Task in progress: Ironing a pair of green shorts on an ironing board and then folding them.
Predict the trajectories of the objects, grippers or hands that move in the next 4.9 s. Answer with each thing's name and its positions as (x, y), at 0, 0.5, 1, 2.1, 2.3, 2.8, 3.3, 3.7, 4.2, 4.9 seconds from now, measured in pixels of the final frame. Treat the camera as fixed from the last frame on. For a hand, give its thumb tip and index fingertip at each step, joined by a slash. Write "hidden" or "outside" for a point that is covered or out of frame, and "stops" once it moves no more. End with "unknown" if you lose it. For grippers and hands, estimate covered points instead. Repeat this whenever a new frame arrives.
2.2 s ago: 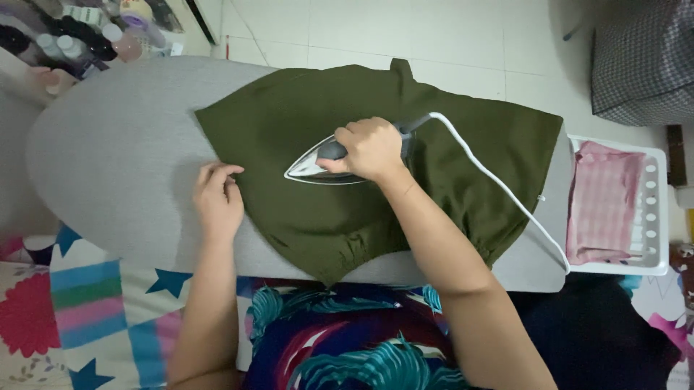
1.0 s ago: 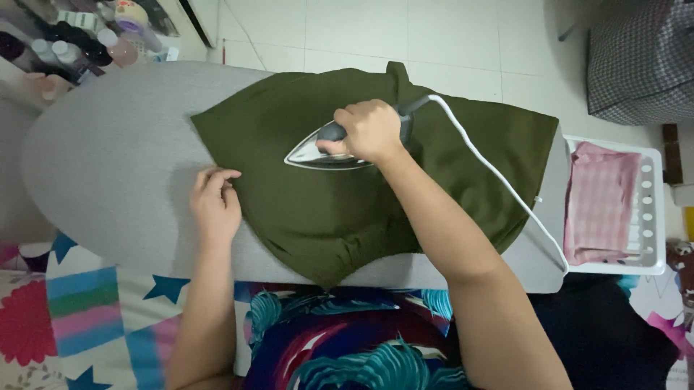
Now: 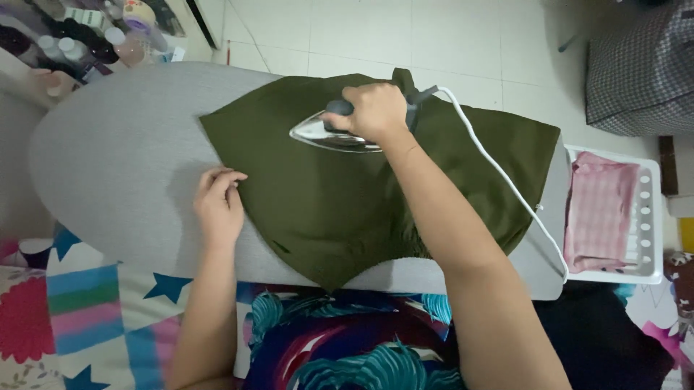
grey and silver corded iron: (355, 124) (356, 122) (355, 135) (354, 194) (356, 211) (356, 213) (353, 187) (357, 144) (358, 127) (355, 120)
right hand: (324, 117)/(352, 106) (328, 106)/(356, 106) (326, 125)/(355, 120) (322, 205)/(346, 191) (325, 227)/(344, 209) (327, 233)/(344, 209) (323, 194)/(347, 181) (327, 134)/(358, 131) (328, 122)/(358, 113) (323, 114)/(352, 108)

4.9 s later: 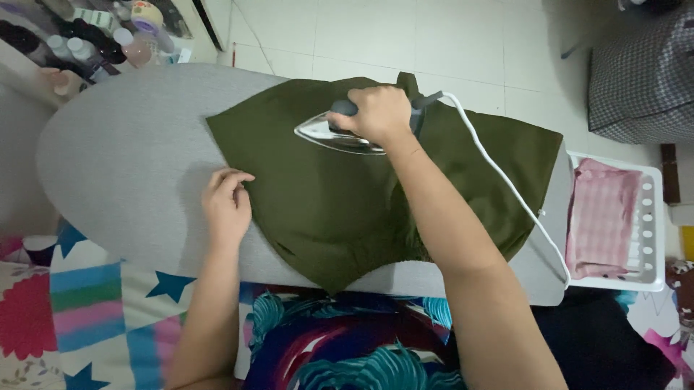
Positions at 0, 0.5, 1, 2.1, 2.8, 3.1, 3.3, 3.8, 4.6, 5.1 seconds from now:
grey and silver corded iron: (360, 124) (339, 122) (334, 119) (303, 134) (324, 184) (325, 194) (328, 199) (343, 218) (347, 218) (357, 213)
left hand: (235, 186)/(251, 180) (234, 186)/(250, 178) (233, 183)/(245, 178) (232, 181)/(242, 178) (229, 182)/(240, 179) (229, 180)/(237, 177) stops
right hand: (329, 117)/(357, 112) (307, 114)/(336, 108) (301, 95)/(329, 98) (264, 119)/(297, 118) (296, 197)/(318, 181) (295, 208)/(316, 193) (295, 211)/(319, 195) (314, 235)/(332, 213) (319, 238)/(335, 212) (329, 231)/(349, 211)

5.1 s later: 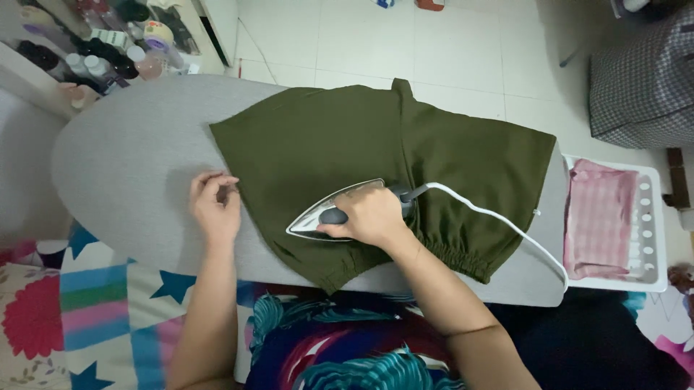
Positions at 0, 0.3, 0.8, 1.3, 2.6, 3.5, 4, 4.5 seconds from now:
grey and silver corded iron: (350, 212) (349, 210) (347, 205) (346, 199) (332, 170) (328, 151) (325, 136) (308, 144)
left hand: (227, 190)/(232, 181) (228, 191)/(231, 181) (227, 190)/(231, 183) (229, 190)/(234, 183) (219, 177)/(229, 183) (220, 182)/(229, 183) (224, 177)/(232, 181) (225, 177)/(232, 183)
right hand: (323, 229)/(343, 211) (322, 226)/(343, 209) (318, 218)/(340, 202) (316, 212)/(340, 196) (302, 171)/(328, 161) (298, 157)/(321, 143) (296, 128)/(323, 123) (277, 146)/(302, 135)

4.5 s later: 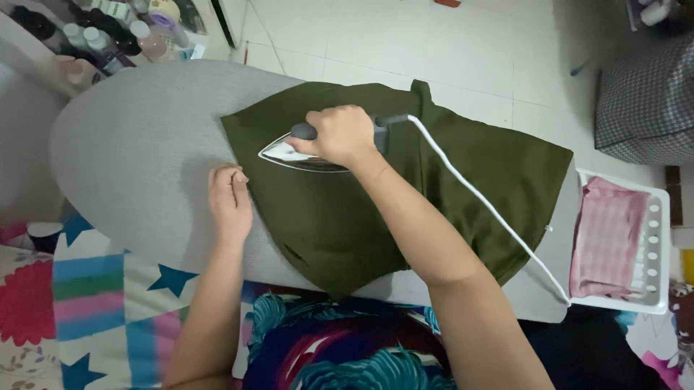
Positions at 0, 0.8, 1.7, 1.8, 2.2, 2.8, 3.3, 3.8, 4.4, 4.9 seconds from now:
grey and silver corded iron: (324, 144) (298, 132) (393, 142) (400, 146) (401, 203) (383, 167) (367, 160) (348, 169) (326, 210) (336, 215)
left hand: (234, 172)/(242, 179) (240, 177)/(234, 171) (240, 190)/(246, 184) (240, 190)/(247, 184) (239, 190)/(248, 184) (240, 188)/(251, 184) (244, 188)/(253, 185) (247, 178)/(250, 178) (231, 175)/(240, 177) (240, 175)/(246, 178)
right hand: (292, 144)/(318, 134) (263, 116)/(294, 119) (383, 105)/(408, 108) (393, 110)/(417, 109) (387, 176)/(418, 159) (380, 130)/(385, 124) (360, 123)/(370, 115) (334, 134)/(340, 124) (298, 190)/(300, 169) (303, 233)/(306, 216)

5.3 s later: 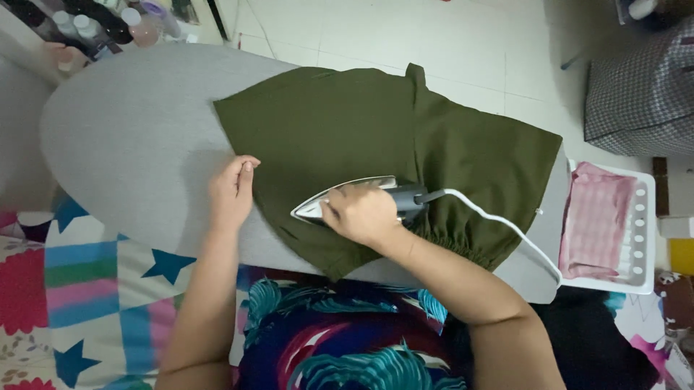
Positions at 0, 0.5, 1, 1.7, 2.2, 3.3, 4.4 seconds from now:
grey and silver corded iron: (360, 204) (364, 189) (366, 151) (376, 137) (392, 196) (530, 171) (534, 200)
right hand: (325, 204)/(339, 206) (323, 195)/(334, 193) (329, 156)/(342, 156) (337, 139)/(353, 138) (335, 193)/(347, 195) (490, 135)/(508, 152) (483, 178)/(499, 194)

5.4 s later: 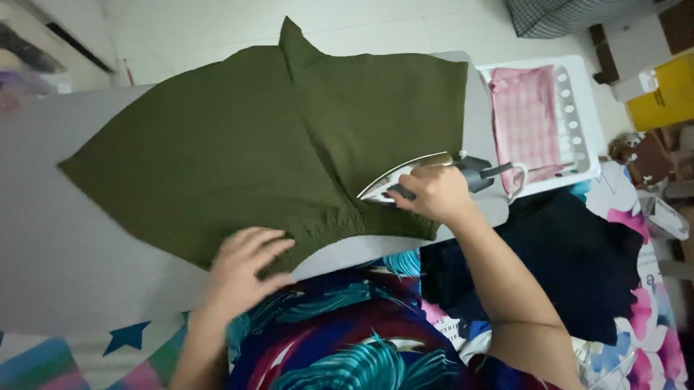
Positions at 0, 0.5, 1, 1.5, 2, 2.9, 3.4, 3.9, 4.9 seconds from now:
green shorts: (282, 149) (260, 166) (214, 194) (220, 195) (222, 198) (310, 2) (307, 157) (301, 168) (301, 167)
grey and silver corded iron: (428, 182) (482, 191) (510, 166) (550, 148) stops
left hand: (294, 277)/(292, 241) (207, 304)/(223, 270) (74, 314)/(30, 278) (111, 270)/(45, 263) (184, 302)/(153, 321) outside (242, 208)/(202, 169) (230, 234)/(217, 208) (298, 222)/(281, 184)
right hand: (394, 191)/(409, 187) (477, 172)/(486, 173) (522, 140)/(531, 143) (532, 116)/(550, 117) (383, 202)/(380, 171) outside (419, 208)/(420, 184) (420, 234)/(428, 230) (396, 97)/(390, 91)

